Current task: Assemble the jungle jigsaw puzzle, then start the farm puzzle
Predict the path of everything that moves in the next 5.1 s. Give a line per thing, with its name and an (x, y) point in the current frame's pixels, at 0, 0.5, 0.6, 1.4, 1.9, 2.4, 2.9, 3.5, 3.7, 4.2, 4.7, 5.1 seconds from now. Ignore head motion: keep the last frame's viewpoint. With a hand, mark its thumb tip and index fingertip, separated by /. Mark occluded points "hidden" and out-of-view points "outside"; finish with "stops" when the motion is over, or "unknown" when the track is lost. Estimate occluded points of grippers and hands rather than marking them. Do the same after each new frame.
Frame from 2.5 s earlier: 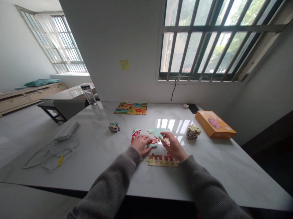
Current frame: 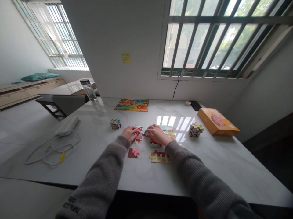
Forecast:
mint green sky puzzle piece: (146, 133) (146, 133) (145, 132) (146, 131) (155, 128) (162, 129) (162, 130) (154, 133) (152, 135) (146, 127) stops
left hand: (137, 134)/(140, 133) (137, 134)/(140, 133) (137, 134)/(139, 134) (143, 132)/(144, 127) (137, 125)/(136, 123) (141, 137)/(142, 128) (140, 140)/(141, 132) (151, 140)/(151, 130) (151, 141)/(153, 133) (144, 131)/(149, 127) (145, 129)/(149, 128) (144, 130)/(150, 129)
right hand: (148, 135)/(145, 133) (149, 135)/(144, 132) (149, 135)/(144, 131) (148, 134)/(143, 129) (159, 128)/(156, 125) (166, 128)/(163, 126) (166, 129)/(163, 127) (158, 133)/(156, 131) (155, 135)/(154, 134) (161, 131)/(158, 130) (162, 134)/(159, 132) (161, 135)/(159, 133)

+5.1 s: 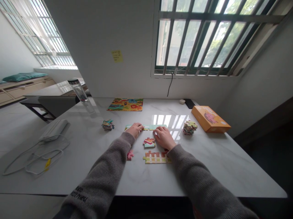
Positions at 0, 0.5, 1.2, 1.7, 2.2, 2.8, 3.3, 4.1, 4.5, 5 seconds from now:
red barn roof puzzle piece: (149, 142) (149, 142) (149, 141) (150, 140) (153, 135) (150, 133) (151, 135) stops
red barn puzzle section: (128, 128) (128, 128) (128, 128) (128, 128) (128, 128) (128, 128) (128, 128) (129, 134) stops
left hand: (138, 130)/(144, 129) (139, 131)/(140, 127) (145, 143)/(145, 138) (146, 145)/(146, 140) (149, 140)/(152, 137) (148, 133)/(148, 132) (148, 138)/(150, 131) (134, 131)/(137, 129) (126, 131)/(129, 132) (134, 135)/(134, 127)
right hand: (156, 135)/(153, 133) (156, 135)/(154, 133) (153, 145)/(151, 142) (154, 145)/(151, 141) (154, 136)/(152, 132) (152, 135)/(155, 139) (154, 133)/(156, 136) (153, 140)/(152, 136) (153, 141)/(151, 136) (153, 140)/(151, 131)

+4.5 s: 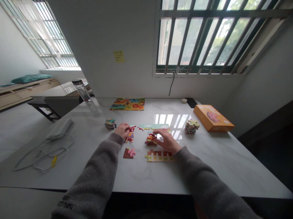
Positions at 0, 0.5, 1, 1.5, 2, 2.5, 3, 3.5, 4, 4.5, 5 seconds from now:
red barn roof puzzle piece: (152, 136) (152, 135) (148, 134) (133, 127) (134, 128) (136, 128) (136, 128) (137, 128) (137, 127) (135, 128) (134, 128)
red barn puzzle section: (130, 134) (131, 133) (128, 133) (126, 134) (126, 133) (125, 132) (125, 130) (126, 129) hidden hidden hidden
left hand: (128, 130)/(131, 131) (136, 134)/(136, 126) (129, 133)/(130, 126) (128, 132)/(129, 127) (130, 133)/(133, 127) (134, 135)/(136, 128) (138, 135)/(139, 128) (139, 136)/(140, 129) (136, 134)/(136, 126) (132, 133)/(134, 128) (131, 132)/(133, 126)
right hand: (155, 139)/(153, 134) (155, 139)/(153, 129) (149, 137)/(148, 133) (135, 128)/(135, 125) (135, 128)/(134, 127) (144, 130)/(142, 127) (146, 129)/(142, 128) (146, 130)/(142, 128) (140, 132)/(139, 127) (139, 133)/(137, 126) (138, 133)/(137, 126)

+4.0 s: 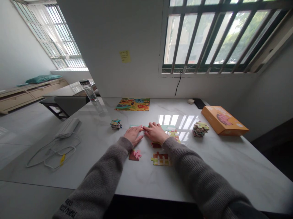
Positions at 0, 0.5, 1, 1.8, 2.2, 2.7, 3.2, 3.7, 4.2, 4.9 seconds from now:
left hand: (140, 135)/(141, 127) (137, 134)/(138, 128) (135, 133)/(137, 127) stops
right hand: (145, 133)/(144, 128) (144, 134)/(142, 127) (143, 134)/(141, 127) (143, 133)/(142, 129) (142, 129)/(143, 129) (143, 128)/(143, 129) (145, 129)/(143, 129) (143, 130)/(142, 130) (138, 131)/(138, 130) (138, 131)/(139, 129)

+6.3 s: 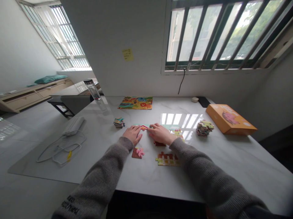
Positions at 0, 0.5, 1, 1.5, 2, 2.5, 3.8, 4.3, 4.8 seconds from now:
brown and yellow-green puzzle piece: (159, 143) (159, 143) (159, 143) (159, 143) (159, 143) (159, 143) (163, 139) (162, 138) (166, 138)
left hand: (141, 135)/(143, 128) (143, 135)/(144, 128) (140, 135)/(143, 128) (136, 131)/(137, 126) (133, 131)/(134, 128) (134, 131)/(135, 128) (158, 142)/(159, 139) (160, 144)/(161, 135) (155, 140)/(163, 136)
right hand: (150, 134)/(147, 130) (149, 132)/(146, 129) (147, 134)/(145, 127) (150, 131)/(148, 126) (177, 140)/(174, 133) (175, 142)/(174, 133) (165, 139)/(166, 140) (165, 138)/(167, 142) (163, 141)/(164, 144)

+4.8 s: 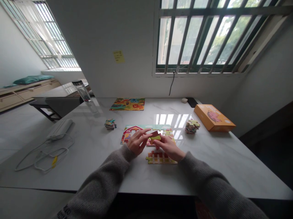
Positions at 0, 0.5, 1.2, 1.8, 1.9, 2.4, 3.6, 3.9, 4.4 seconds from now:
brown and yellow-green puzzle piece: (155, 137) (154, 138) (153, 136) (151, 141) (152, 138) (150, 140) (143, 158) stops
left hand: (145, 139)/(152, 135) (149, 142)/(152, 135) (149, 141)/(151, 135) (148, 139)/(150, 131) (150, 142)/(150, 132) (150, 147)/(151, 135) (137, 163)/(142, 159) (138, 162)/(143, 154) (126, 158)/(130, 151)
right hand: (153, 140)/(154, 143) (154, 138)/(155, 143) (153, 140)/(156, 143) (153, 140)/(158, 143) (154, 139)/(159, 142) (153, 141)/(158, 146) (156, 147)/(153, 148) (153, 163)/(147, 162) (153, 162)/(148, 161)

